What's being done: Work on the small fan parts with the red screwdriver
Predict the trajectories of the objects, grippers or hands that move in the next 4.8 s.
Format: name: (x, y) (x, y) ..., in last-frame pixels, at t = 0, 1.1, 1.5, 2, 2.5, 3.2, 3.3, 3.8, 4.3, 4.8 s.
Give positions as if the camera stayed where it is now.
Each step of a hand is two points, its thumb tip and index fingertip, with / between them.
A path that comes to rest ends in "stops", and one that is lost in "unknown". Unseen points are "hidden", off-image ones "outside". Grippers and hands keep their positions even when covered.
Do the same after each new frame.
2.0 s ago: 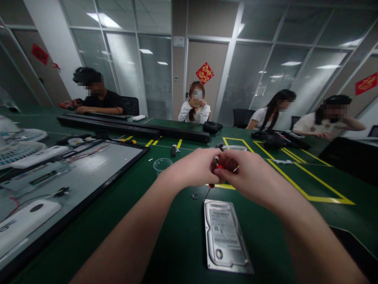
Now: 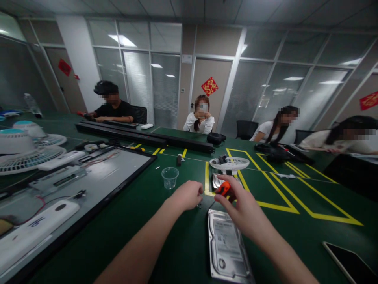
red and black screwdriver: (222, 191) (235, 222) (233, 220) (232, 206) (254, 193) (231, 209) (230, 209) (237, 207) (233, 211) (233, 212)
left hand: (201, 198)/(203, 196) (200, 204)/(202, 206) (199, 194)/(200, 198) (212, 194)/(213, 198) (222, 201)/(224, 201) (223, 208)/(222, 199) (223, 210)/(222, 200) (216, 199)/(218, 199) stops
right hand: (218, 194)/(217, 180) (234, 230)/(232, 219) (230, 229)/(229, 217) (227, 214)/(230, 208) (249, 193)/(249, 190) (228, 211)/(224, 212) (228, 211)/(225, 213) (233, 210)/(231, 211) (232, 214)/(229, 217) (230, 214)/(229, 218)

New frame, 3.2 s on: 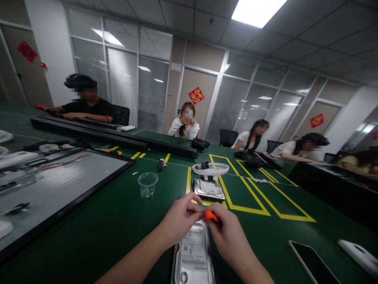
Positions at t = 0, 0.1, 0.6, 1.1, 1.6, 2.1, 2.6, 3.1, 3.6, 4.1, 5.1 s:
red and black screwdriver: (210, 215) (209, 215) (217, 214) (213, 218) (213, 219) (214, 218) (214, 216) (216, 213) (209, 209) (202, 209) (215, 216)
left hand: (203, 215)/(202, 206) (203, 217)/(202, 207) (196, 206)/(198, 206) (195, 208)/(197, 206) (195, 208)/(197, 206) (195, 208)/(197, 205) (195, 207)/(196, 205) (193, 205)/(195, 205) (193, 214)/(196, 209) (186, 205)/(191, 202) (189, 206)/(193, 204)
right hand: (208, 218)/(203, 220) (207, 218)/(204, 221) (213, 217)/(212, 217) (211, 221)/(209, 224) (210, 221)/(209, 225) (210, 221)/(210, 226) (210, 220)/(207, 221) (213, 215)/(212, 214) (206, 213)/(207, 216) (202, 214)/(203, 215) (210, 220)/(210, 223)

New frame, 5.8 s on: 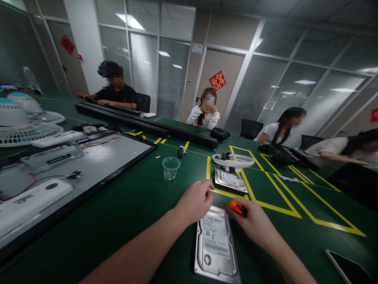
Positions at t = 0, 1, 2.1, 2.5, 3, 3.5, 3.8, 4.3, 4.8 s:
red and black screwdriver: (236, 207) (236, 209) (235, 207) (235, 207) (237, 210) (237, 211) (237, 211) (255, 197) (257, 181)
left hand: (210, 193)/(214, 192) (209, 193)/(214, 192) (209, 192)/(214, 192) (209, 192)/(214, 191) (209, 192)/(214, 192) (209, 192)/(214, 192) (209, 192)/(214, 192) (210, 190)/(214, 190) (243, 198)/(242, 195)
right hand: (230, 210)/(231, 214) (229, 211)/(230, 216) (228, 210)/(230, 216) (229, 211)/(230, 217) (230, 212)/(231, 217) (230, 213)/(229, 216) (230, 213)/(229, 217) (244, 197)/(242, 197) (269, 170)/(256, 170)

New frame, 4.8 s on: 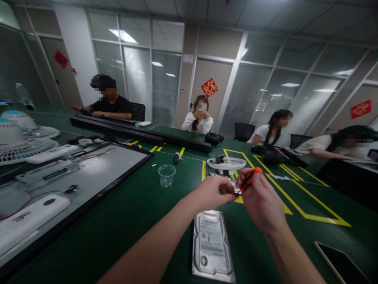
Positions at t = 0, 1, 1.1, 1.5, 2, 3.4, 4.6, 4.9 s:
red and black screwdriver: (246, 181) (237, 184) stops
left hand: (235, 199)/(235, 196) (237, 201)/(233, 186) (238, 200)/(233, 187) (237, 200)/(234, 187) (236, 200)/(233, 186) (237, 200)/(234, 187) (239, 199)/(233, 194) (240, 201)/(234, 197)
right hand: (255, 171)/(244, 172) (235, 186)/(237, 178) (235, 186)/(237, 179) (234, 188)/(236, 180) (235, 188)/(236, 179) (237, 187)/(240, 176) stops

